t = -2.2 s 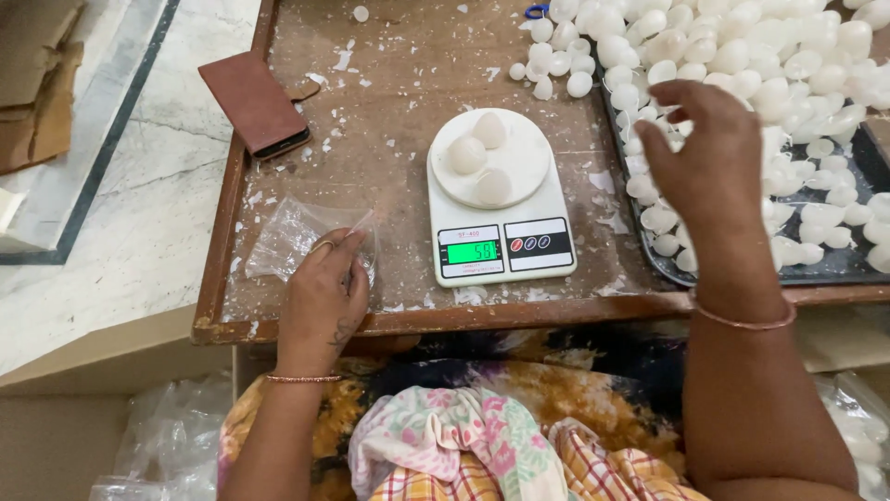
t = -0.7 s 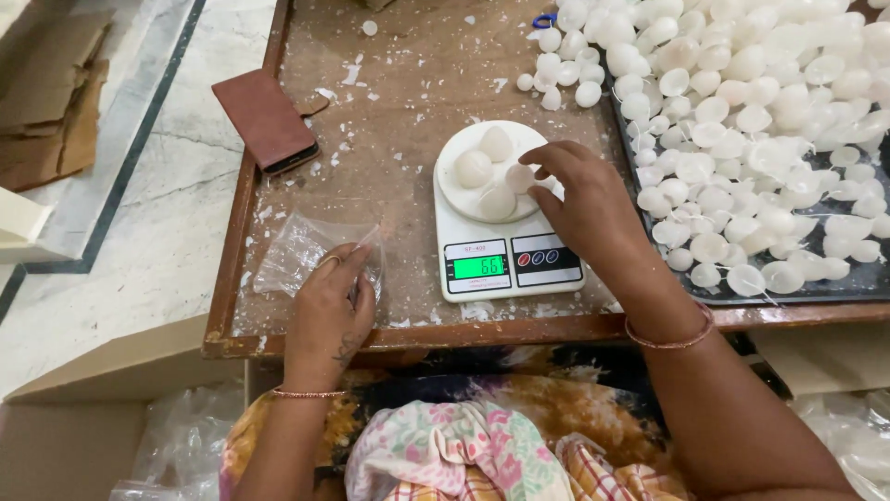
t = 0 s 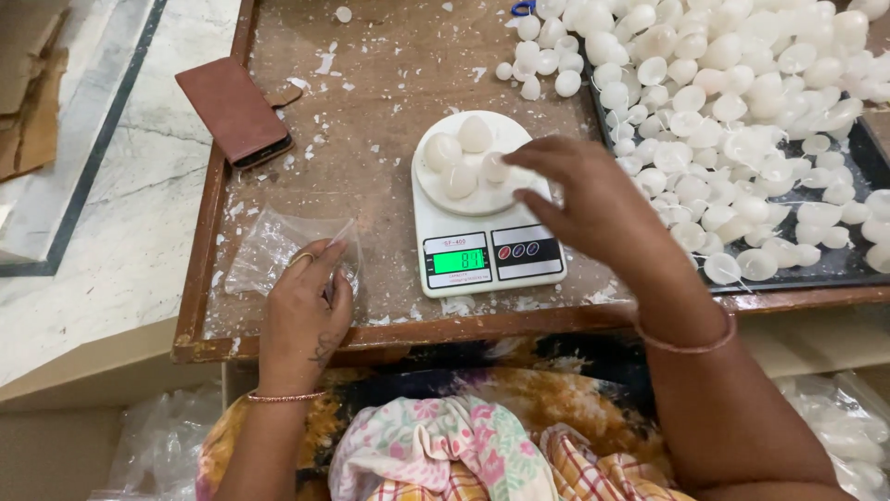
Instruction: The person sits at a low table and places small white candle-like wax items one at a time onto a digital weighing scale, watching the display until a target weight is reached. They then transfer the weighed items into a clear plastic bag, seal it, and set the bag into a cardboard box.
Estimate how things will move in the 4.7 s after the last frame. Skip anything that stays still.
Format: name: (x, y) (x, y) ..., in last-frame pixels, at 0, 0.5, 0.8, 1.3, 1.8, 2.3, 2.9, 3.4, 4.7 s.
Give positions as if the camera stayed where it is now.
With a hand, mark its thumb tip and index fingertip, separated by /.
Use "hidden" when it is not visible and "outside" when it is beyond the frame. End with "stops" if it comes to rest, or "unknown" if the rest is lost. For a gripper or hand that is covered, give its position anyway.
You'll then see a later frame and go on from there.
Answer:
white wax candle piece: hidden hidden hidden (704, 91) (567, 120) (531, 150) (499, 145) stops
small white wax candle piece: hidden hidden hidden (643, 101) (604, 286) (604, 286) (604, 286) (604, 286) (569, 211)
right hand: (513, 196)/(501, 165) (714, 164)/(706, 129) (672, 174)/(674, 147) (705, 111)/(689, 96) (571, 130)/(568, 137) (539, 156)/(555, 145) (600, 200)/(599, 183) (603, 271)/(600, 261) (587, 221)/(578, 201)

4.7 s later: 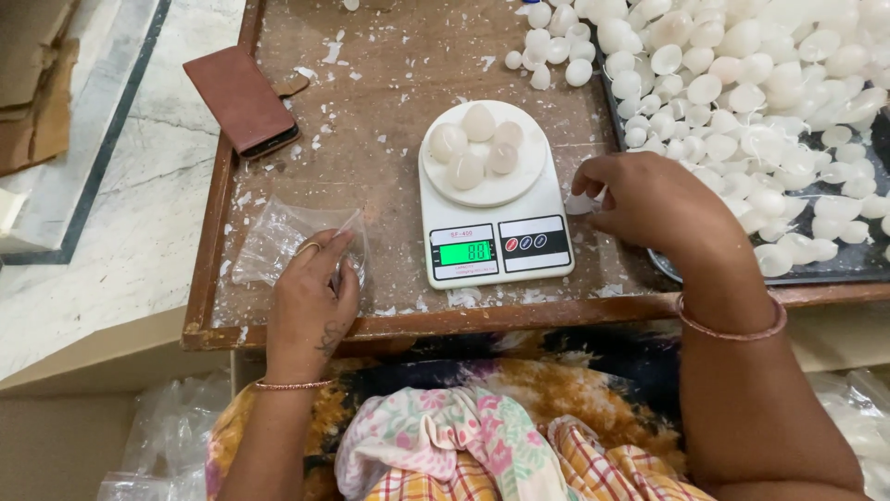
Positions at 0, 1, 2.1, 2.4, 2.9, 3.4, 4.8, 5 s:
small white wax candle piece: (580, 203) (496, 184) stops
white wax candle piece: hidden hidden (620, 125) (532, 155) stops
right hand: (598, 214)/(588, 193) (517, 183)/(520, 176) (617, 143)/(623, 111) (548, 171)/(525, 145) (553, 166)/(556, 137) (732, 99)/(744, 83) (748, 107)/(754, 90) (698, 104)/(695, 91)

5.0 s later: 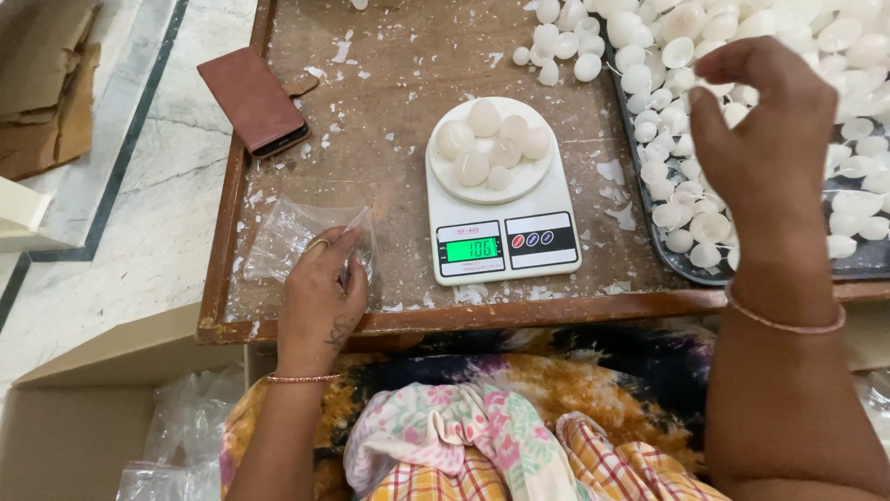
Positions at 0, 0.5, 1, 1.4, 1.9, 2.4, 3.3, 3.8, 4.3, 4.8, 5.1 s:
clear plastic zip bag: (309, 241) (305, 240) (307, 241) (307, 240) (310, 239) (313, 241) (349, 285) (363, 272) (362, 263) (357, 264) (347, 262)
white wax candle piece: (483, 117) (483, 117) (483, 117) (483, 117) (483, 117) (483, 117) (483, 117) (483, 117) (483, 117) (494, 112) (410, 122)
small white wax candle piece: (498, 177) (498, 176) (632, 118) (742, 92) hidden hidden hidden hidden hidden hidden hidden
white wax candle piece: (534, 143) (534, 143) (534, 143) (534, 143) (534, 143) (538, 142) hidden hidden (340, 259) (338, 258) (331, 256)
left hand: (356, 261)/(357, 231) (353, 261)/(355, 231) (353, 261)/(356, 233) (354, 260)/(357, 231) (351, 262)/(358, 229) (350, 267)/(359, 231) (315, 295)/(309, 225) (336, 283)/(350, 251) (337, 291)/(334, 228) (335, 299)/(330, 232) (333, 302)/(321, 225)
right hand: (710, 92)/(707, 78) (510, 176)/(511, 170) (668, 100)/(662, 106) (786, 86)/(784, 80) (730, 88)/(735, 75) (538, 164)/(542, 117) (398, 250)/(382, 219) (475, 185)/(480, 142) (394, 237)/(392, 225) (496, 132)/(486, 95) (412, 156)/(422, 98)

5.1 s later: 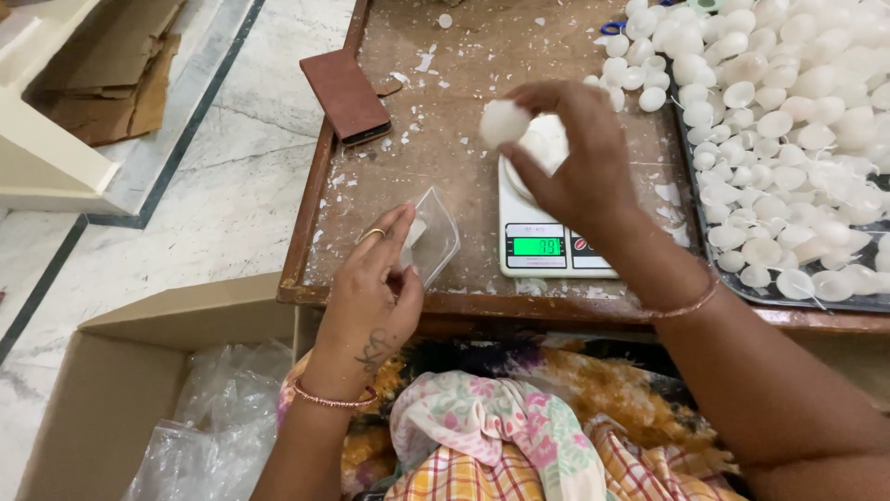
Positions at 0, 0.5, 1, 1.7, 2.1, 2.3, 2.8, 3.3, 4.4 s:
clear plastic zip bag: (428, 239) (428, 239) (425, 239) (431, 246) (432, 246) (431, 237) (435, 250) (475, 312) (424, 242)
white wax candle piece: (520, 148) (504, 147) (484, 145) hidden hidden hidden hidden hidden hidden
white wax candle piece: hidden hidden hidden hidden (569, 157) (536, 175) hidden hidden hidden
left hand: (409, 274)/(412, 203) (408, 273)/(408, 202) (405, 278)/(408, 205) (410, 282)/(411, 210) (409, 283)/(413, 211) (410, 272)/(411, 198) (409, 263)/(426, 185) (437, 302)/(459, 189) (401, 242)/(395, 199)
right hand: (499, 154)/(521, 103) (489, 164)/(489, 141) (484, 173)/(488, 133) (549, 175)/(564, 126) (566, 169)/(568, 147) (530, 191)/(521, 168) (442, 242)/(450, 207) (533, 403)/(471, 269) (471, 213)/(475, 205)

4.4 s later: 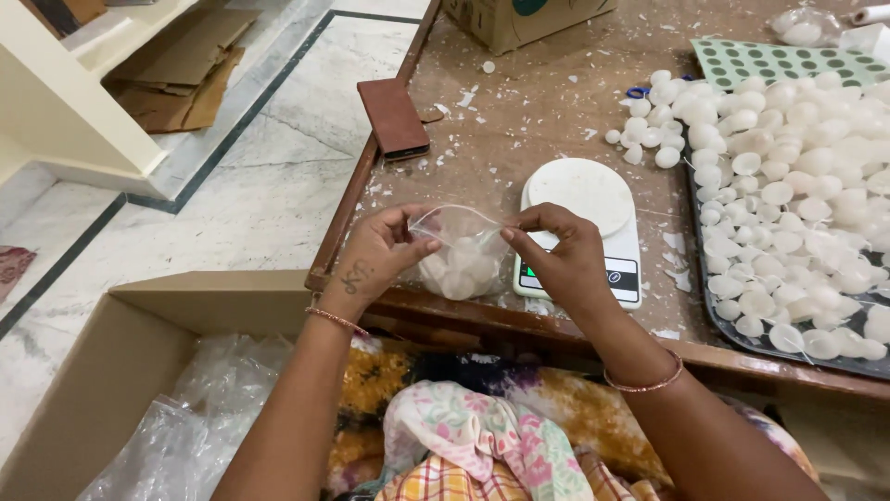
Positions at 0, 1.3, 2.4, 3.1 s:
left hand: (441, 250)/(440, 213) (479, 241)/(476, 227) (471, 232)/(464, 231) (474, 233)/(468, 234)

